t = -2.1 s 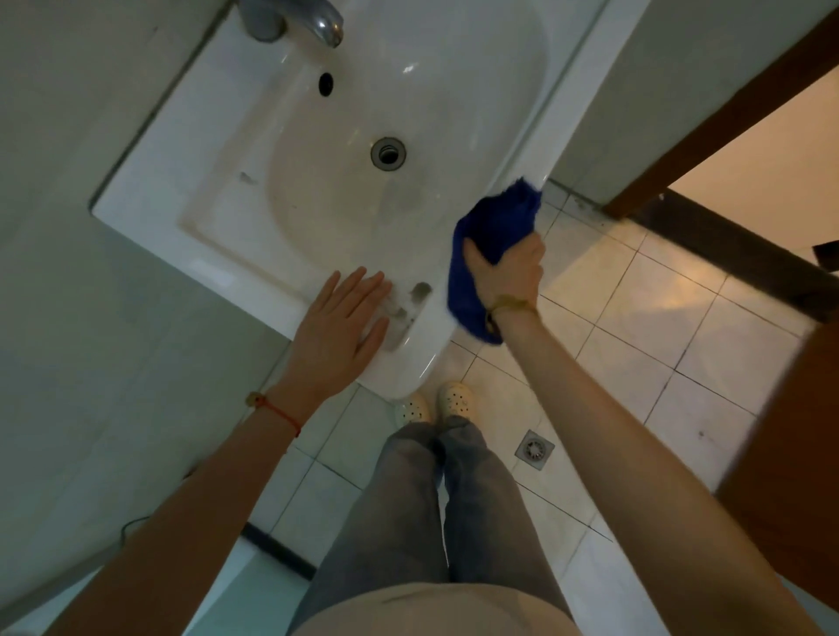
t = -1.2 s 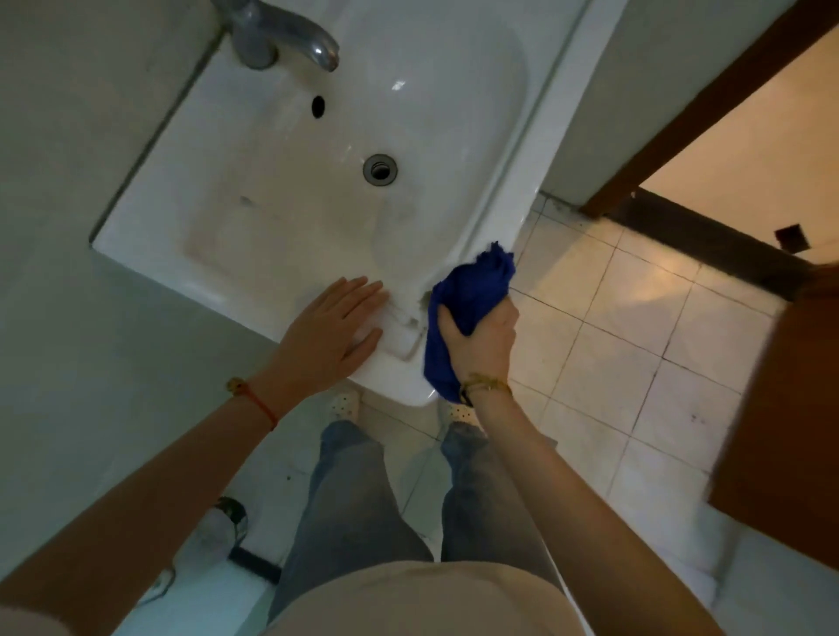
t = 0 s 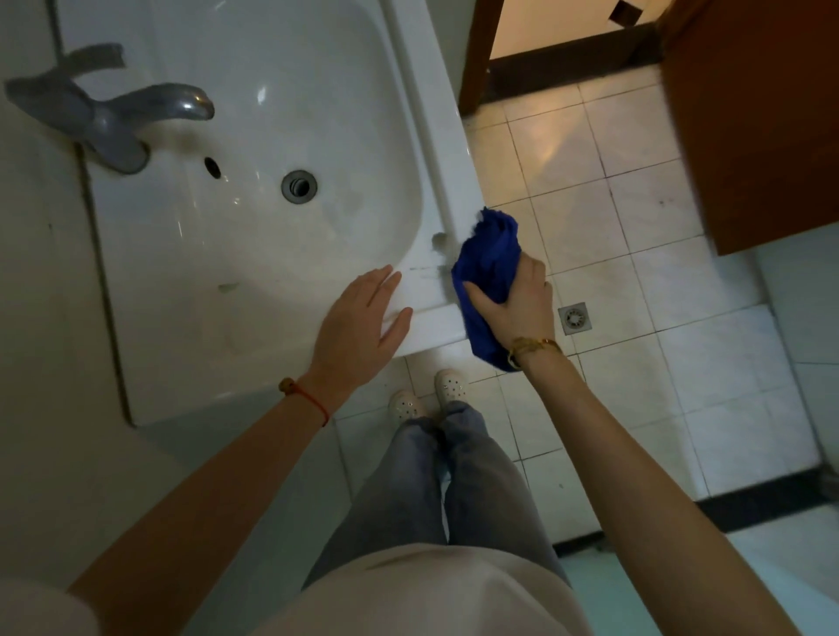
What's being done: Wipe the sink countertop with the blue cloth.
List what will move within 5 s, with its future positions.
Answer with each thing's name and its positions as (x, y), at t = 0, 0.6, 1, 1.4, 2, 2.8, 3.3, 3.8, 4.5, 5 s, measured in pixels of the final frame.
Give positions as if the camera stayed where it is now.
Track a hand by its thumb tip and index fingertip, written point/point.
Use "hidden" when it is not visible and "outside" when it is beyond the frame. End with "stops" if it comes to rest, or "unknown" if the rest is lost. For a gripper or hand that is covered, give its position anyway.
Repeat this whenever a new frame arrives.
blue cloth: (488, 278) (467, 261) (441, 208) (437, 187) (448, 234) (372, 313) (392, 315) (375, 321) (470, 278) (464, 194)
left hand: (403, 309)/(392, 277) (357, 316)/(345, 287) (354, 317)/(342, 291) (353, 319)/(343, 292) (355, 317)/(344, 291) (295, 322)/(295, 304) (290, 324)/(296, 298) (292, 325)/(297, 299) (329, 324)/(323, 300) (401, 289)/(373, 286)
right hand: (466, 285)/(505, 256) (435, 287)/(443, 247) (415, 247)/(405, 225) (425, 227)/(413, 210) (449, 280)/(430, 258) (332, 328)/(338, 312) (350, 325)/(367, 322) (336, 336)/(350, 323) (446, 291)/(480, 254) (445, 219)/(477, 152)

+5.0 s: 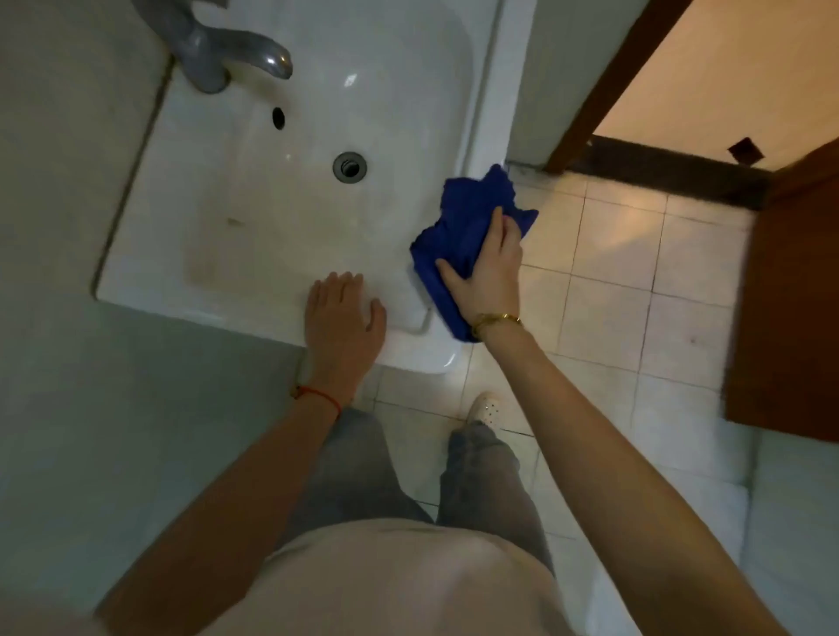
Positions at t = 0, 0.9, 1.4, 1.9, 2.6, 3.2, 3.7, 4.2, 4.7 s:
blue cloth: (467, 245) (435, 279) (457, 231) (374, 185) (250, 246) (154, 192) (172, 173) (181, 152) (184, 136)
left hand: (370, 299)/(352, 284) (318, 305)/(260, 301) (316, 301)/(255, 322) (301, 299)/(254, 322) (268, 292)/(223, 313) stops
right hand: (438, 259)/(496, 215) (423, 312)/(407, 309) (461, 263)/(425, 260) (364, 179)/(345, 187) (265, 270)/(242, 271) (155, 207)/(119, 200) (186, 213)/(140, 201) (181, 187)/(147, 174) (173, 170)/(146, 154)

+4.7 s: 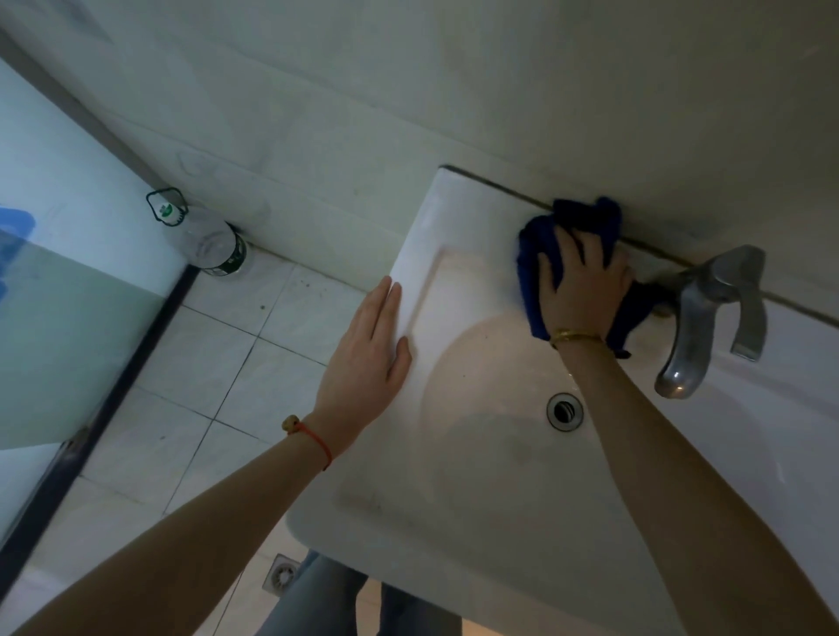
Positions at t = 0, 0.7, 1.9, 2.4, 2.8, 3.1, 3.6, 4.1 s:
blue cloth: (581, 269) (525, 248) (491, 234) (451, 305) (461, 315) (446, 347) (436, 377) (413, 447)
left hand: (403, 336)/(390, 286) (404, 336)/(391, 286) (396, 343)/(385, 294) (371, 401)/(355, 345) (372, 401)/(354, 344) (372, 401)/(356, 343) (373, 401)/(356, 345) (369, 410)/(380, 363)
right hand: (546, 255)/(564, 231) (493, 239)/(507, 215) (456, 229)/(471, 205) (430, 297)/(447, 273) (433, 317)/(457, 289) (421, 352)/(442, 322) (411, 389)/(424, 352) (372, 463)/(390, 423)

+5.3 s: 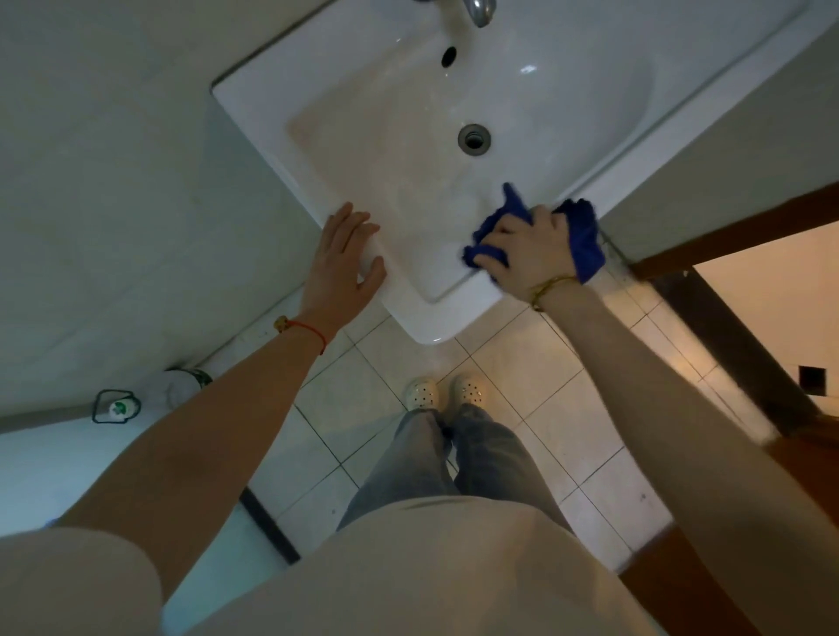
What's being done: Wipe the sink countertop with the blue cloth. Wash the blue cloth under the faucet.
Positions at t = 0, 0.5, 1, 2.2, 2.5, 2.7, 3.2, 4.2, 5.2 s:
blue cloth: (535, 239) (550, 225) (579, 194) (615, 157) (648, 127) (587, 171) (547, 72) (508, 80) (481, 90)
left hand: (376, 255)/(371, 230) (435, 281)/(422, 254) (502, 255)/(476, 249) (508, 249)/(480, 247) (509, 245)/(478, 243) (509, 240)/(476, 235) outside outside (464, 71)/(446, 92)
right hand: (478, 252)/(485, 246) (512, 248)/(511, 236) (557, 227)/(548, 215) (582, 185)/(580, 186) (607, 155)/(612, 159) (553, 202)/(541, 198) (527, 34)/(525, 50) (487, 26)/(479, 37) (480, 73)/(474, 60)

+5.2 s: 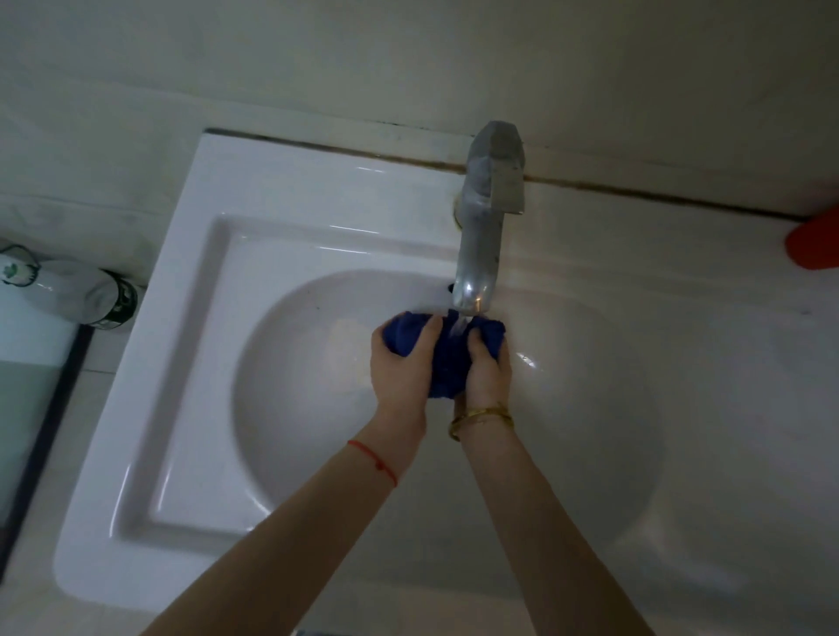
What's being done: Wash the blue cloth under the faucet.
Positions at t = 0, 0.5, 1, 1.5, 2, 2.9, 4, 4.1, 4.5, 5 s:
blue cloth: (446, 350) (435, 327) (454, 344) (459, 347) (453, 333) (457, 331) (465, 351) (463, 349) (451, 332) (457, 349)
left hand: (436, 323)/(413, 320) (444, 314)/(434, 320) (447, 296)/(452, 309) (493, 322)/(475, 315) (448, 304)/(437, 321) (479, 315)/(469, 298) (467, 324)/(463, 325) (472, 324)/(463, 325) (445, 295)/(435, 306) (427, 301)/(457, 308)
right hand: (464, 334)/(466, 317) (444, 308)/(452, 319) (476, 306)/(457, 309) (474, 306)/(447, 318) (462, 325)/(456, 329) (468, 299)/(445, 310) (488, 304)/(440, 317) (474, 296)/(444, 315) (471, 321)/(456, 334) (471, 320)/(474, 314)

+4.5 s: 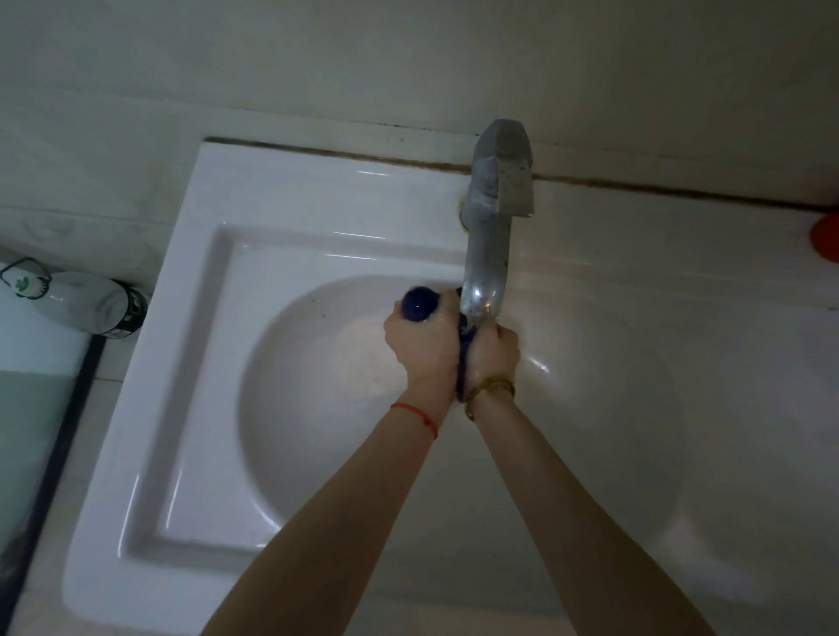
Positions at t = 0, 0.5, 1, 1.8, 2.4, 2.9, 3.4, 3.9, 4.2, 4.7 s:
blue cloth: (459, 338) (466, 354) (457, 344) (474, 352) (443, 319) (466, 352) (457, 343) (455, 350) (466, 349) (452, 341)
left hand: (453, 300)/(442, 312) (434, 307)/(465, 312) (485, 326)/(472, 324) (469, 320)/(462, 312) (474, 310)/(465, 314) (462, 307)/(467, 321) (482, 329)/(466, 338) (446, 322)/(436, 327) (451, 298)/(453, 310) (488, 324)/(478, 321)
right hand: (479, 326)/(464, 340) (479, 325)/(482, 318) (476, 300)/(446, 325) (517, 314)/(468, 321) (468, 318)/(462, 326) (500, 318)/(486, 326) (474, 302)/(454, 327) (486, 324)/(466, 347) (513, 317)/(471, 320) (478, 305)/(456, 318)

